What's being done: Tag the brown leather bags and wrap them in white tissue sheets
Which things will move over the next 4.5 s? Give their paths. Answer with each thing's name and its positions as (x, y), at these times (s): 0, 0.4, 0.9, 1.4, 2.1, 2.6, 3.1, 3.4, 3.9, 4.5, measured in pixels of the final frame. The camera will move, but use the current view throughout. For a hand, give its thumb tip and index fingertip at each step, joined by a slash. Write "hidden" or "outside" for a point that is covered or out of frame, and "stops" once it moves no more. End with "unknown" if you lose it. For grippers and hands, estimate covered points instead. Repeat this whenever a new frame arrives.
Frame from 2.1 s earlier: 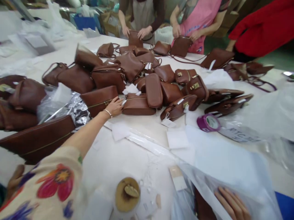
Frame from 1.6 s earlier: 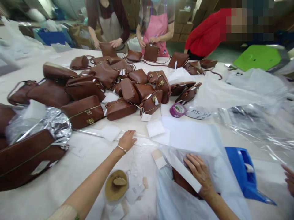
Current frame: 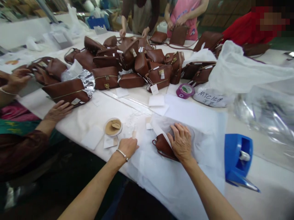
small brown leather bag: (171, 145) (169, 140) (172, 139) (173, 142) (174, 141) (180, 142) (181, 142) (180, 141) (179, 142) (177, 142)
white tissue sheet: (177, 141) (179, 140) (184, 140) (189, 144) (187, 142) (187, 139) (186, 140) (188, 139) (184, 140) (180, 144)
right hand: (170, 134)/(171, 126) (171, 133)/(170, 125) (173, 136)/(171, 127) (161, 147)/(164, 137) (160, 144)/(163, 135) (164, 143)/(165, 138) (189, 131)/(195, 124) (215, 144)/(222, 140) (189, 149)/(198, 138) (160, 190)/(160, 177)

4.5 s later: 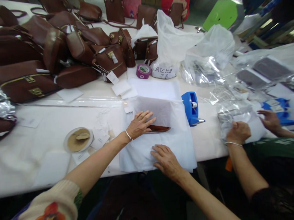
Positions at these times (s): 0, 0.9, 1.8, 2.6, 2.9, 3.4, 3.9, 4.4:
white tissue sheet: (156, 119) (155, 123) (161, 116) (162, 115) (157, 116) (158, 115) (160, 114) (154, 115)
left hand: (150, 130)/(155, 119) (145, 135)/(147, 133) (139, 120)/(140, 121) (139, 111)/(137, 114) (138, 111)/(137, 113) (137, 112)/(137, 114) (137, 110)/(135, 113) (137, 115)/(137, 112)
right hand: (155, 163)/(151, 154) (162, 132)/(162, 132) (188, 125)/(186, 127) (162, 107)/(161, 104) (180, 126)/(182, 126) (178, 124)/(178, 121) (189, 113)/(189, 114) (154, 122)/(149, 114)

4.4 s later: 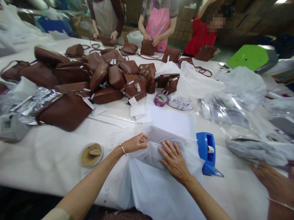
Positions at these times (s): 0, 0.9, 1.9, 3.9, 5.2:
white tissue sheet: (164, 152) (166, 148) (166, 149) (163, 143) (165, 148)
left hand: (148, 146)/(148, 142) (152, 143)/(152, 135) (164, 141)/(167, 131) (157, 142)/(158, 139) (160, 146)/(161, 144)
right hand: (163, 157)/(159, 148) (163, 157)/(160, 147) (175, 148)/(185, 135) (172, 152)/(174, 147) (167, 150)/(166, 146)

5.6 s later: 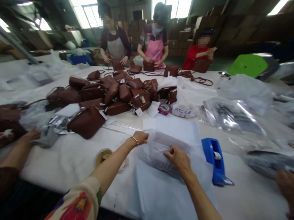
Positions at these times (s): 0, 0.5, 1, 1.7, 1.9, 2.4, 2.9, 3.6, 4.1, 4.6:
small brown leather bag: (168, 153) (162, 153) (162, 153) (162, 152) (162, 151) (169, 151) (170, 153) stops
white and tan hang tag: hidden (144, 139) (143, 137) (138, 144) stops
left hand: (145, 143)/(146, 141) (135, 141)/(136, 139) (144, 139)/(143, 135) (134, 140)/(134, 137) (130, 140)/(130, 137) (175, 165)/(182, 163) (163, 151)/(168, 150) (169, 150)/(169, 150) (167, 149)/(171, 147) (167, 151)/(173, 150)
right hand: (166, 153)/(171, 155) (166, 153)/(172, 157) (166, 153)/(172, 157) (165, 153)/(171, 156) (166, 153)/(171, 155) (166, 151)/(170, 154) (166, 150)/(169, 150) (176, 151)/(176, 149) (183, 150)/(184, 151) (176, 149)/(179, 151)

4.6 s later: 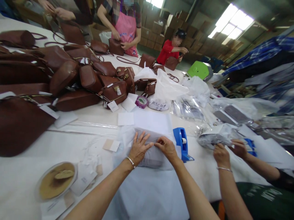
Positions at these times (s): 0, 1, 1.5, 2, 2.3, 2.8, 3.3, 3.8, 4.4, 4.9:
piece of clear tape: hidden hidden (203, 162) (197, 184) (179, 174) (167, 158) (159, 146) (159, 146) hidden hidden
left hand: (147, 146)/(153, 144) (147, 144)/(152, 143) (147, 144)/(151, 143) (147, 145)/(152, 143) (147, 145)/(152, 144) (148, 146)/(152, 144) (147, 146)/(153, 145) (146, 145)/(150, 139) stops
right hand: (156, 142)/(158, 144) (191, 152)/(187, 152) (198, 159)/(196, 159) (192, 171)/(192, 174) (177, 169)/(178, 172) unknown

